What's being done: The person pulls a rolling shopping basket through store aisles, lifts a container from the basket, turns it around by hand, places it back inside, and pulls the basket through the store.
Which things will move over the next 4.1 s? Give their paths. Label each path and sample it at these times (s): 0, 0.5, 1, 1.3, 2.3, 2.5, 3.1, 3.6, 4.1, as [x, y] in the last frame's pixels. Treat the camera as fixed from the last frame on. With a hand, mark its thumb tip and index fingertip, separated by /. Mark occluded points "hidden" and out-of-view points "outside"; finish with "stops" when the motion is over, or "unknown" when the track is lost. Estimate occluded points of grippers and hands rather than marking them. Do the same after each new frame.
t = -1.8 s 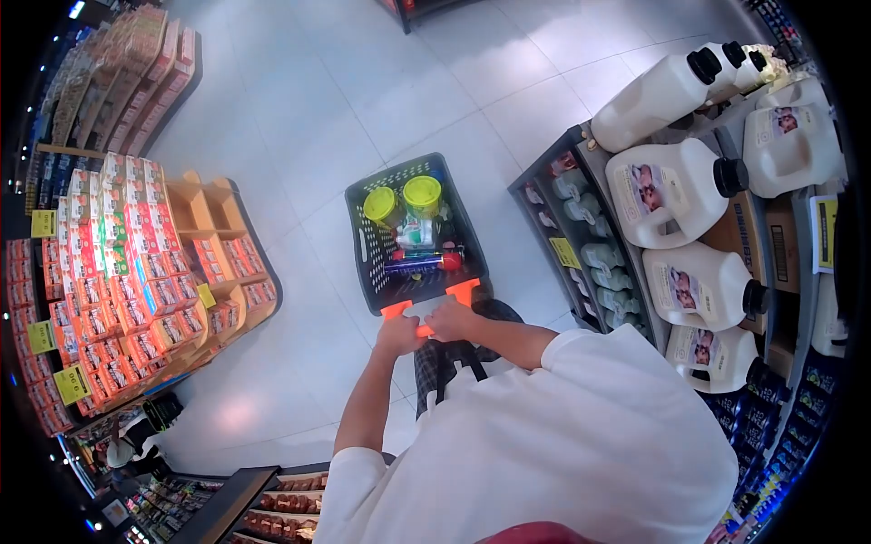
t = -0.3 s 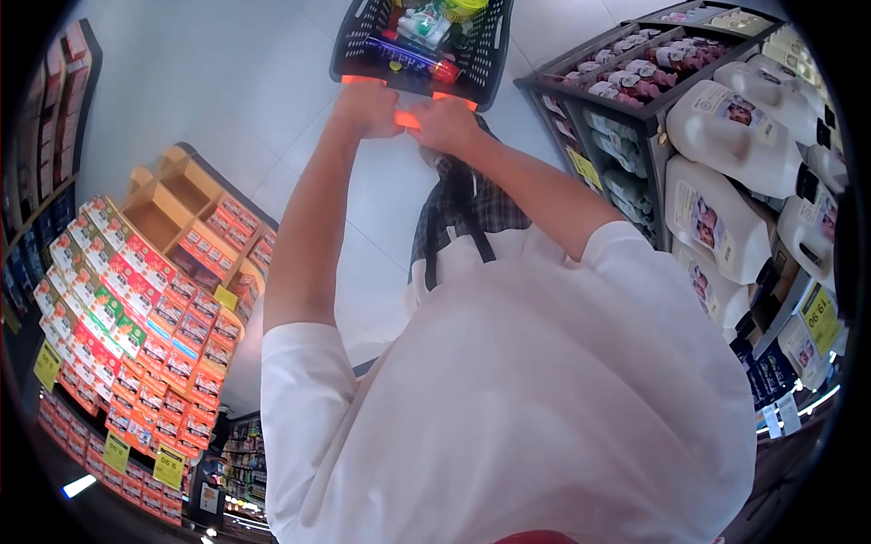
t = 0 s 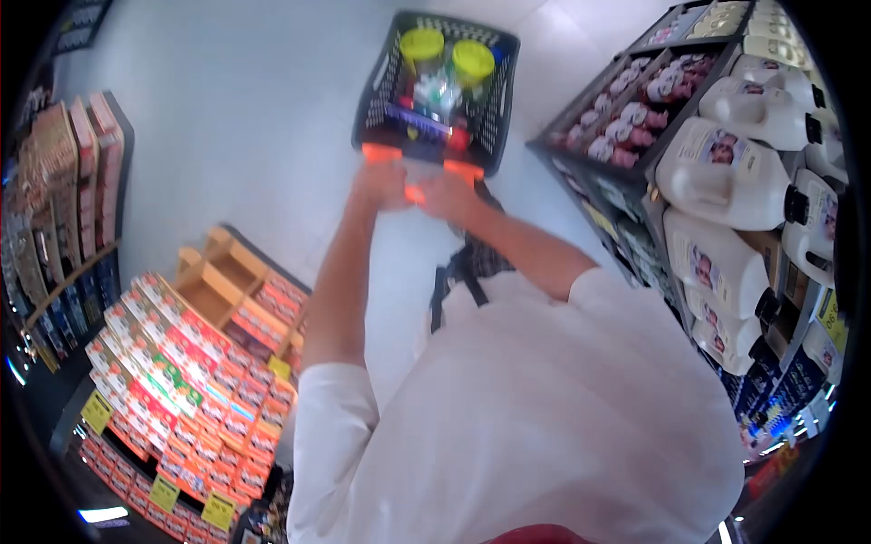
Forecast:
black rolling shopping basket with orange handle: [437, 95] [470, 31] outside outside outside outside outside outside hidden
left hand: [408, 199]/[393, 187] [415, 134]/[403, 122] [445, 46]/[439, 38] [473, 7]/[461, 0] outside outside outside outside unknown
right hand: [423, 203]/[427, 192] [427, 145]/[434, 134] [454, 63]/[467, 55] [479, 25]/[489, 20] outside outside outside outside outside

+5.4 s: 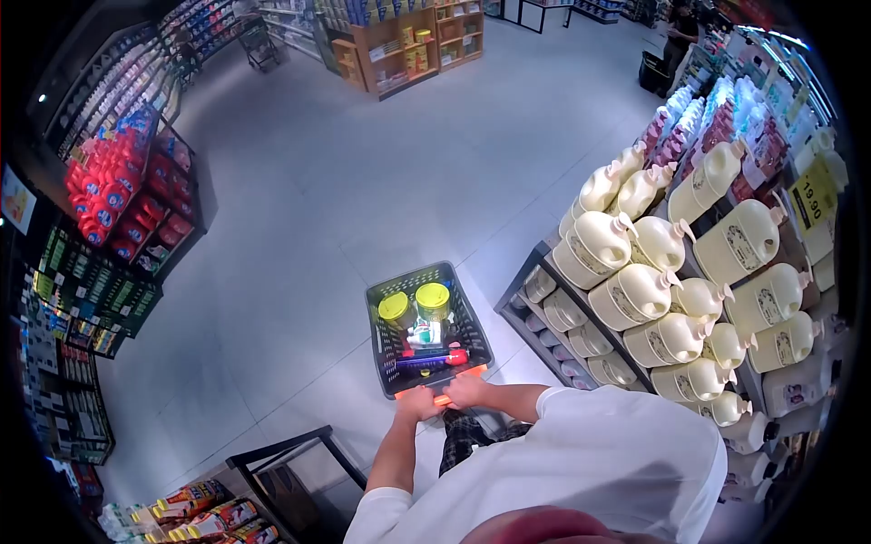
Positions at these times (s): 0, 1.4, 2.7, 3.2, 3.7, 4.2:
black rolling shopping basket with orange handle: [426, 328] [430, 186] [453, 114] [481, 88] [500, 81] [519, 74]
left hand: [443, 408]/[432, 402] [401, 242]/[391, 241] [425, 133]/[421, 135] [450, 102]/[448, 102] [470, 89]/[467, 89] [493, 78]/[489, 79]
right hand: [450, 406]/[456, 394] [405, 240]/[411, 239] [431, 144]/[436, 147] [458, 102]/[460, 105] [473, 90]/[478, 92] [495, 82]/[500, 86]

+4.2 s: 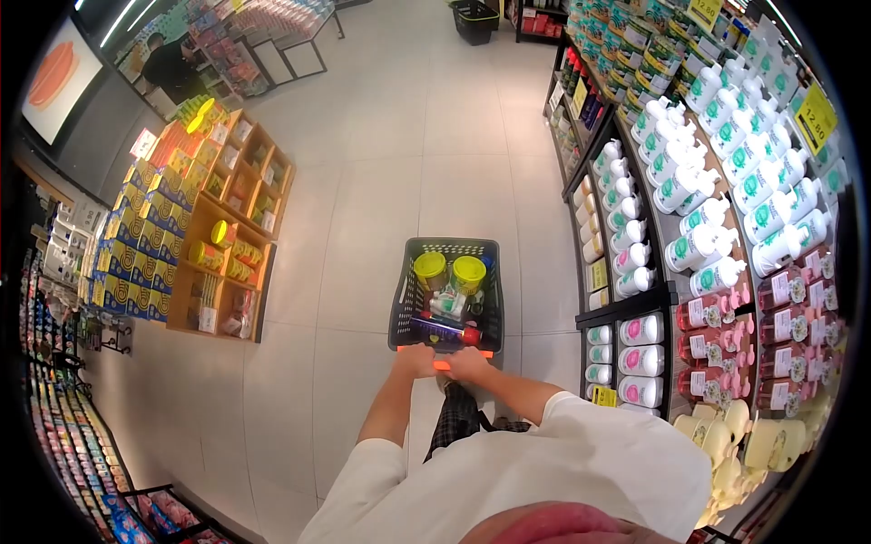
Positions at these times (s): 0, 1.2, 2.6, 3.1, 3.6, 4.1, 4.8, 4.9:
black rolling shopping basket with orange handle: [448, 296] [462, 168] [457, 129] [459, 94] [478, 82] [483, 70] [475, 74] [474, 73]
left hand: [438, 373]/[425, 365] [435, 226]/[430, 209] [454, 178]/[456, 185] [446, 106]/[442, 100] [459, 103]/[455, 105] [460, 98]/[457, 99] stops
right hand: [444, 374]/[451, 364] [457, 218]/[461, 210] [487, 159]/[480, 165] [489, 129]/[484, 137] [488, 106]/[484, 119] [477, 87]/[487, 86] [477, 90]/[482, 91] [478, 90]/[481, 92]

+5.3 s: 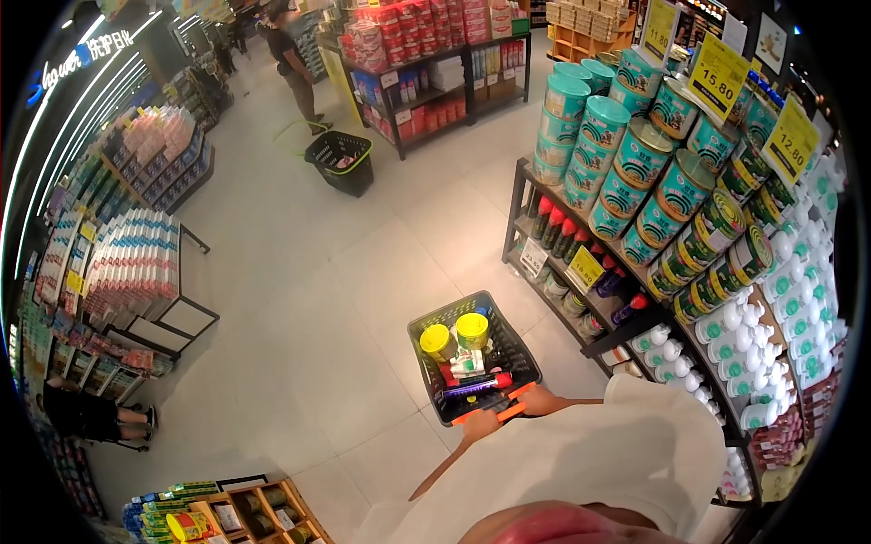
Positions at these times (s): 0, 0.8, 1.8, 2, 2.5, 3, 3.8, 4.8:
black rolling shopping basket with orange handle: [472, 358] [465, 342] [460, 344] [461, 345] [464, 338] [476, 333] [472, 316] [426, 260]
left hand: [499, 420]/[492, 420] [493, 401]/[483, 402] [491, 398]/[484, 396] [487, 398]/[482, 396] [487, 401]/[479, 399] [488, 399]/[477, 399] [479, 384]/[471, 383] [445, 312]/[439, 302]
right hand: [522, 410]/[524, 404] [517, 389]/[518, 386] [512, 384]/[511, 381] [511, 384]/[510, 383] [510, 392]/[513, 383] [509, 389]/[509, 385] [499, 378]/[501, 372] [453, 306]/[458, 305]

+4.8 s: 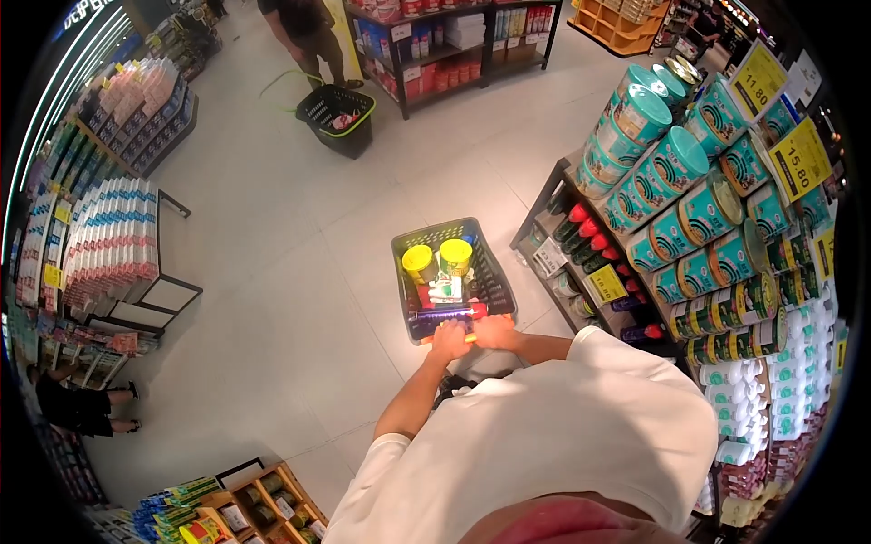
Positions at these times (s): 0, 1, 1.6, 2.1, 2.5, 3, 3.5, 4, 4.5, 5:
black rolling shopping basket with orange handle: [450, 280] [442, 203] [434, 161] [419, 127] [426, 111] [456, 96] [480, 92] [502, 77] [523, 72] [541, 77]
left hand: [469, 343]/[462, 328] [547, 88]/[534, 74] [395, 176]/[395, 171] [343, 237]/[344, 244] [386, 94]/[387, 98] [422, 88]/[417, 91] [441, 75]/[439, 76] [474, 62]/[470, 64] [503, 57]/[495, 59] [525, 60]/[519, 61]
right hand: [480, 339]/[484, 336] [450, 239]/[449, 241] [426, 187]/[427, 191] [401, 145]/[404, 150] [398, 119]/[399, 125] [420, 99]/[421, 102] [441, 88]/[445, 90] [470, 74]/[473, 77] [496, 68]/[499, 71] [520, 64]/[523, 67]

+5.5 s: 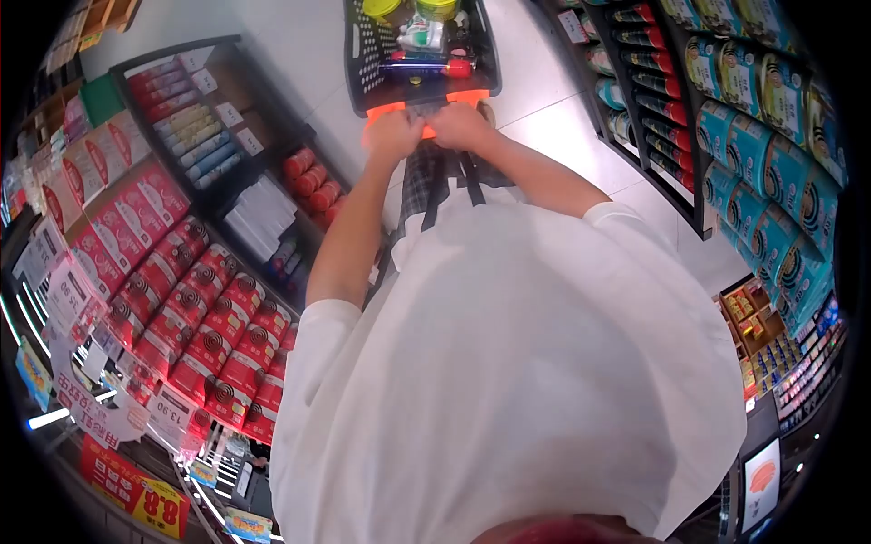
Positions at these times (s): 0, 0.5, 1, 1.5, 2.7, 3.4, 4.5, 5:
black rolling shopping basket with orange handle: [422, 52] outside outside outside outside outside stops
green tub with yellow lid: [435, 5] [435, 5] [435, 5] [435, 5] hidden outside outside outside
left hand: [421, 119]/[407, 124] [414, 53]/[399, 64] outside/[389, 11] outside outside outside unknown
right hand: [436, 139]/[438, 133] [438, 71]/[438, 67] [421, 16]/[428, 10] outside outside outside unknown

